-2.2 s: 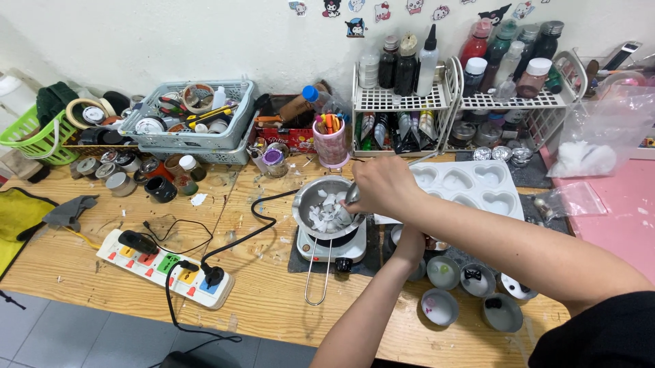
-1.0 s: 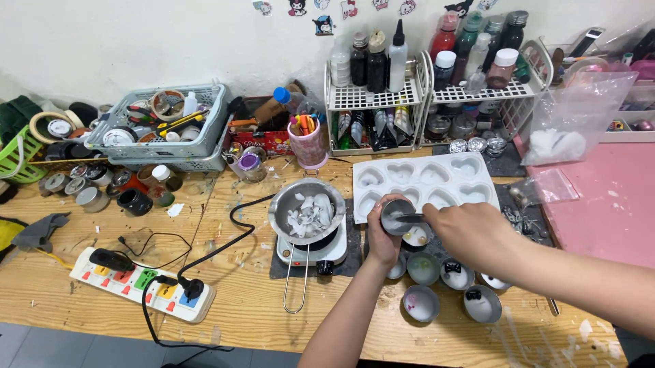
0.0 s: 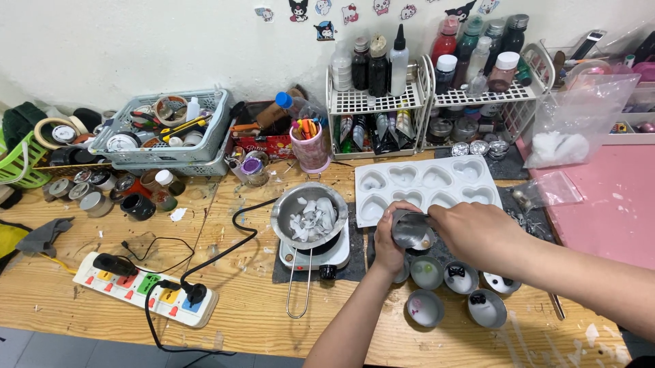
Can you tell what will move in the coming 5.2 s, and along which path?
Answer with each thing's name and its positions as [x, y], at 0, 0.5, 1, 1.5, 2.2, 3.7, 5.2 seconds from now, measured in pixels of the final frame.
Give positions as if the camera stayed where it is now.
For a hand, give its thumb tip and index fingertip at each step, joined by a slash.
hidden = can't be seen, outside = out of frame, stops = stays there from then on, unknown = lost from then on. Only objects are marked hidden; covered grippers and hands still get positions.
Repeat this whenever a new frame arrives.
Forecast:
metal spoon: [418, 221] [420, 220] [408, 215] [412, 220] [412, 228] hidden [338, 182]
left hand: [384, 212]/[413, 212] [377, 208]/[406, 207] [379, 210]/[406, 207] [384, 220]/[400, 205] [388, 215]/[410, 219] [405, 220]/[420, 218] [383, 202]/[406, 210]
right hand: [432, 226]/[441, 222] [457, 231]/[450, 219] [437, 229]/[434, 218] [442, 234]/[441, 225] [435, 239]/[432, 235] [423, 239]/[440, 254] [331, 197]/[353, 179]

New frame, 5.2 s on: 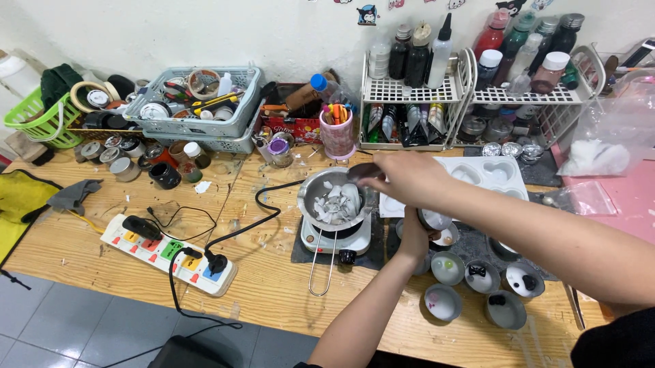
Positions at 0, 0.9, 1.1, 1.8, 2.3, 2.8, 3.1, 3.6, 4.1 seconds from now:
metal spoon: [368, 173] [377, 162] [368, 171] [370, 145] [356, 172] [444, 180] [465, 210] [451, 221] [456, 215]
small metal candle tin: [435, 218] [442, 243] [437, 241] [439, 240] [435, 232] [439, 222] [443, 220] [435, 221] [435, 216]
left hand: [409, 198]/[432, 209] [424, 215]/[457, 233] [417, 213]/[452, 231] [416, 211]/[453, 229] [413, 207]/[446, 219] [413, 205]/[446, 206] [420, 208]/[444, 203] [413, 208]/[437, 204] [411, 209]/[435, 199]
right hand: [360, 187]/[384, 171] [376, 183]/[380, 175] [379, 195]/[391, 179] [359, 170]/[358, 166] [353, 185]/[347, 180] [458, 186]/[445, 186] [488, 223]/[491, 213] [482, 234]/[479, 224] [499, 232]/[485, 216]

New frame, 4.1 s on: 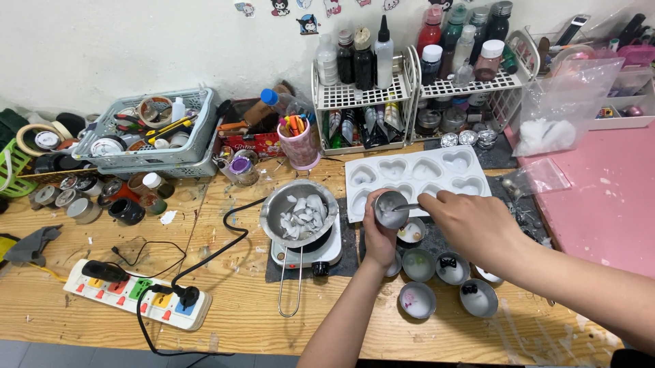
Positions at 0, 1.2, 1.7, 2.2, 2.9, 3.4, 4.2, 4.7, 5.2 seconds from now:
metal spoon: [407, 206] [397, 217] [400, 219] [404, 221] [486, 248] [412, 219] [485, 247] [451, 231] [319, 181]
small metal candle tin: [391, 210] [395, 219] [401, 227] [401, 224] [408, 226] [409, 223] [412, 225] [397, 211] [402, 216]
left hand: [367, 206]/[390, 193] [371, 206]/[398, 206] [390, 202]/[413, 218] [384, 202]/[411, 215] [392, 217]/[411, 210] [389, 205]/[411, 215] [396, 205]/[412, 214] [375, 199]/[399, 205] [375, 198]/[394, 212]
right hand: [448, 217]/[434, 203] [421, 228]/[418, 221] [425, 233]/[422, 226] [416, 229]/[421, 231] [411, 231]/[430, 250] [411, 228]/[424, 233] [415, 229]/[434, 246] [408, 212]/[422, 233] [318, 186]/[330, 185]

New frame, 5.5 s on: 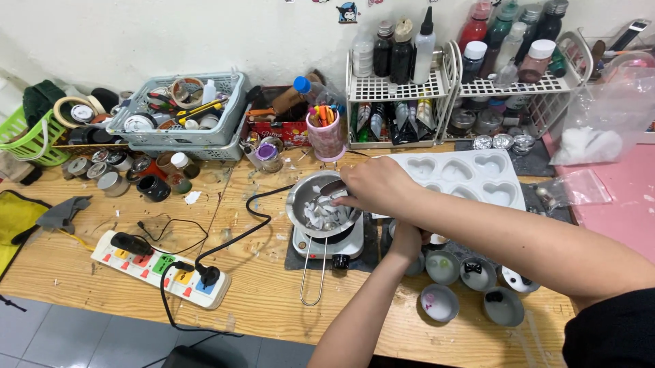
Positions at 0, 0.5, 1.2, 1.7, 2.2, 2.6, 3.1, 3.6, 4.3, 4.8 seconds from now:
metal spoon: [336, 187] [342, 181] [342, 184] [342, 183] [347, 177] [423, 195] [445, 216] [434, 226] [447, 227] [459, 211]
left hand: [408, 202]/[423, 219] [417, 205]/[426, 216] [423, 210]/[428, 220] [426, 218]/[430, 226] [407, 200]/[435, 217] [396, 202]/[428, 202] [404, 210]/[425, 206] [403, 218]/[423, 208] [417, 205]/[441, 215] [412, 203]/[439, 212]
right hand: [334, 207]/[357, 183] [329, 201]/[372, 186] [325, 208]/[369, 181] [324, 207]/[367, 180] [340, 204]/[355, 161] [433, 206]/[431, 198] [465, 227]/[475, 226] [445, 230]/[456, 237] [453, 230]/[473, 234] [465, 217]/[485, 217]

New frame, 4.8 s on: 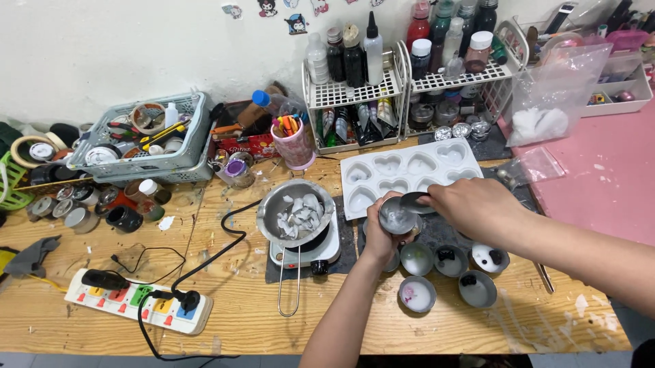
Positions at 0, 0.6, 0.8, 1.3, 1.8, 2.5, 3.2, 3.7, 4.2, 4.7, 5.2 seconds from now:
metal spoon: [420, 201] [426, 207] [422, 209] [438, 207] [440, 200] [477, 188] [455, 196] [456, 201] [455, 203] [458, 208] [460, 209]
small metal candle tin: [397, 216] [407, 217] [419, 221] [425, 210] [428, 210] [434, 213] [435, 226] stops
left hand: [378, 199]/[404, 204] [383, 197]/[410, 203] [395, 205]/[416, 204] [423, 213]/[428, 193] [437, 226]/[425, 191] [435, 229]/[426, 194] [425, 214]/[424, 201] [426, 212]/[427, 203] [425, 213]/[428, 198] [427, 219]/[426, 192] [428, 218]/[426, 208]
right hand: [425, 206]/[444, 204] [432, 225]/[425, 202] [422, 226]/[420, 208] [438, 229]/[433, 212] [439, 215]/[432, 207] [453, 200]/[450, 200] [436, 208]/[432, 212] [437, 211]/[433, 210] [434, 213]/[432, 210] [438, 219]/[431, 211] [437, 217]/[432, 213]

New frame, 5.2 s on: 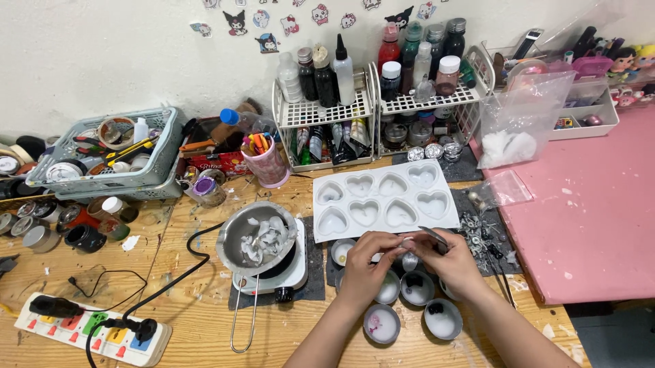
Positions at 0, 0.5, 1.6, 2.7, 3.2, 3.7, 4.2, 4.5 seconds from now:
metal spoon: [435, 238] [430, 249] [430, 266] [504, 219] [468, 221] [469, 214] [521, 202] [495, 207]
small waxy candle wick: [405, 242] [407, 243] [413, 251] [455, 210] [429, 228] [426, 234] hidden hidden
left hand: [400, 250]/[398, 239] [402, 247]/[402, 239] [403, 249]/[405, 247] [385, 237]/[394, 236] [390, 237]/[397, 233] [393, 242]/[391, 241] [386, 234]/[394, 225] [390, 238]/[393, 234]
right hand: [412, 246]/[407, 241] [415, 250]/[413, 240] [427, 260]/[423, 243] [472, 210]/[473, 211] [436, 229]/[435, 227] [440, 231]/[440, 232] [471, 210]/[476, 197] [454, 212]/[454, 203]

